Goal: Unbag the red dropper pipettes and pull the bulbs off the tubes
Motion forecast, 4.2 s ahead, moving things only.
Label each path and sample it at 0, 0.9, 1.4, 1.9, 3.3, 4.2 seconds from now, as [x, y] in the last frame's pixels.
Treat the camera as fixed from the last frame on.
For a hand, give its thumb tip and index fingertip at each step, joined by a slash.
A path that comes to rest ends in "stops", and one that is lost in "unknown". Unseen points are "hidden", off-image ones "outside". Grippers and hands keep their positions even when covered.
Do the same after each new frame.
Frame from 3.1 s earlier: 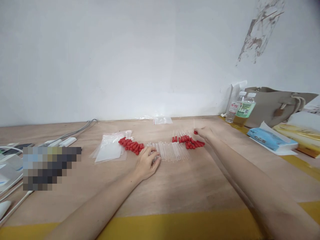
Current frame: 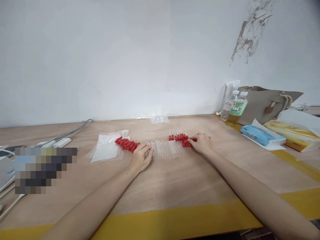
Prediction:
red rubber bulb: hidden [170, 157] [168, 160] [171, 162] [197, 135] hidden
clear glass pipette tube: hidden [161, 156] [162, 160] [164, 161] [155, 152] hidden
left hand: [152, 149]/[152, 152] [160, 157]/[163, 155] [162, 161]/[163, 161] [162, 162]/[162, 163] [161, 160]/[159, 150] [164, 160]/[165, 151]
right hand: [188, 138]/[189, 140] [168, 163]/[166, 152] [169, 161]/[169, 160] [172, 161]/[169, 158] [193, 135]/[194, 137] [184, 127]/[187, 131]

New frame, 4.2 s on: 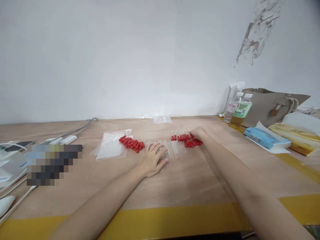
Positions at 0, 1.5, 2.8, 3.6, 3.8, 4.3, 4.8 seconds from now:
red rubber bulb: [191, 135] [177, 162] [199, 139] hidden hidden hidden hidden
clear glass pipette tube: [189, 131] [170, 162] [165, 146] hidden hidden hidden hidden
red rubber bulb: hidden hidden hidden [189, 134] [185, 130] [173, 156] [172, 156]
clear glass pipette tube: hidden hidden hidden [186, 129] [177, 126] [166, 155] [166, 155]
left hand: [167, 159]/[168, 151] [169, 163]/[167, 165] [170, 153]/[168, 147] [161, 158]/[163, 151] [161, 157]/[163, 146] [166, 157]/[168, 154] [166, 157]/[168, 158]
right hand: [187, 127]/[190, 132] [178, 162]/[176, 161] [195, 139]/[195, 140] [188, 133]/[191, 135] [183, 132]/[183, 130] [174, 157]/[170, 155] [171, 159]/[168, 158]

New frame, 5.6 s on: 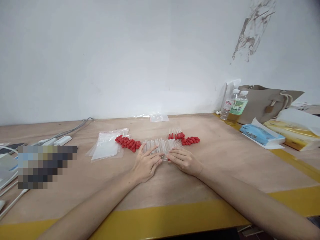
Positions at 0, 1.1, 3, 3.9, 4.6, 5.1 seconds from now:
red rubber bulb: [170, 160] [196, 132] hidden hidden hidden hidden
clear glass pipette tube: [163, 159] [165, 144] hidden hidden hidden hidden
red rubber bulb: hidden hidden [185, 133] [170, 158] [174, 160] [185, 145]
clear glass pipette tube: hidden hidden [181, 127] [165, 158] [167, 160] [152, 150]
left hand: [160, 160]/[164, 160] [166, 150]/[167, 141] [163, 154]/[162, 146] [165, 157]/[167, 156] [165, 159]/[162, 162] [155, 150]/[154, 154]
right hand: [171, 161]/[167, 158] [196, 135]/[197, 134] [182, 130]/[184, 132] [171, 159]/[170, 158] [174, 160]/[174, 158] [184, 150]/[182, 147]

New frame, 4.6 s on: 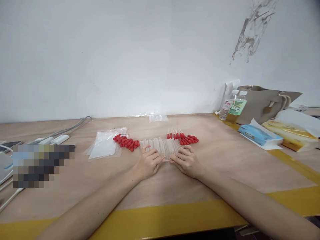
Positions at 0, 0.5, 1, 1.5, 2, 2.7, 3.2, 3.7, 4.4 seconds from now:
red rubber bulb: [172, 160] [183, 145] [191, 129] [191, 134] hidden hidden hidden hidden hidden
clear glass pipette tube: [166, 160] [150, 149] [165, 138] [165, 147] hidden hidden hidden hidden hidden
red rubber bulb: hidden hidden hidden hidden hidden [183, 134] [184, 127] [168, 155] [170, 158]
clear glass pipette tube: hidden hidden hidden hidden hidden [179, 129] [179, 120] [162, 153] [165, 158]
left hand: [163, 159]/[161, 161] [153, 150]/[152, 154] [161, 142]/[165, 142] [172, 155]/[170, 148] [163, 156]/[164, 152] [162, 156]/[164, 152] [162, 155]/[163, 145] [164, 154]/[166, 150] [165, 158]/[163, 160]
right hand: [173, 160]/[172, 158] [182, 150]/[180, 147] [191, 130]/[192, 128] [189, 133]/[191, 135] [181, 135]/[182, 135] [182, 133]/[186, 135] [183, 126]/[183, 126] [170, 155]/[168, 154] [171, 158]/[170, 157]

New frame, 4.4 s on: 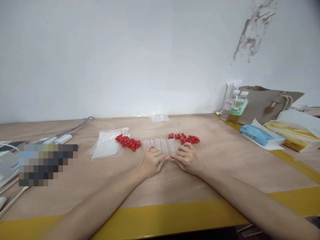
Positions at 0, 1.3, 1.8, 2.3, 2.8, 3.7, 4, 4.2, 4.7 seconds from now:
red rubber bulb: [172, 158] [196, 131] [197, 134] hidden hidden hidden hidden hidden hidden
clear glass pipette tube: [166, 157] [172, 145] hidden hidden hidden hidden hidden hidden hidden
red rubber bulb: hidden hidden hidden [184, 134] [180, 142] [169, 162] [170, 162] [171, 162] [183, 141]
clear glass pipette tube: hidden hidden hidden [181, 129] [176, 138] [163, 161] [164, 162] [165, 162] [149, 144]
left hand: [166, 157]/[164, 160] [175, 147]/[173, 147] [161, 157]/[162, 155] [161, 157]/[162, 155] [160, 156]/[162, 147] [163, 161]/[164, 162] [163, 163]/[162, 166] [162, 162]/[162, 166] [147, 146]/[150, 149]
right hand: [173, 158]/[171, 157] [196, 133]/[197, 132] [195, 132]/[195, 135] [186, 130]/[189, 132] unknown

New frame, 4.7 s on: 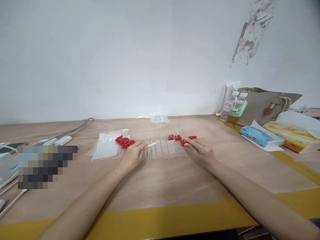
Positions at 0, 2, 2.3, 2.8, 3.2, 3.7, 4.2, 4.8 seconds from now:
red rubber bulb: hidden hidden [178, 134] [174, 152] [168, 161] [170, 161] [190, 138] [199, 132]
clear glass pipette tube: hidden hidden [175, 130] [168, 150] [162, 159] [163, 161] [149, 146] [155, 145]
left hand: [148, 147]/[150, 150] [144, 147]/[148, 143] [154, 158]/[153, 144] [152, 154]/[152, 143] [162, 160]/[164, 157] [160, 161]/[159, 164] [147, 147]/[150, 147] [155, 147]/[157, 147]

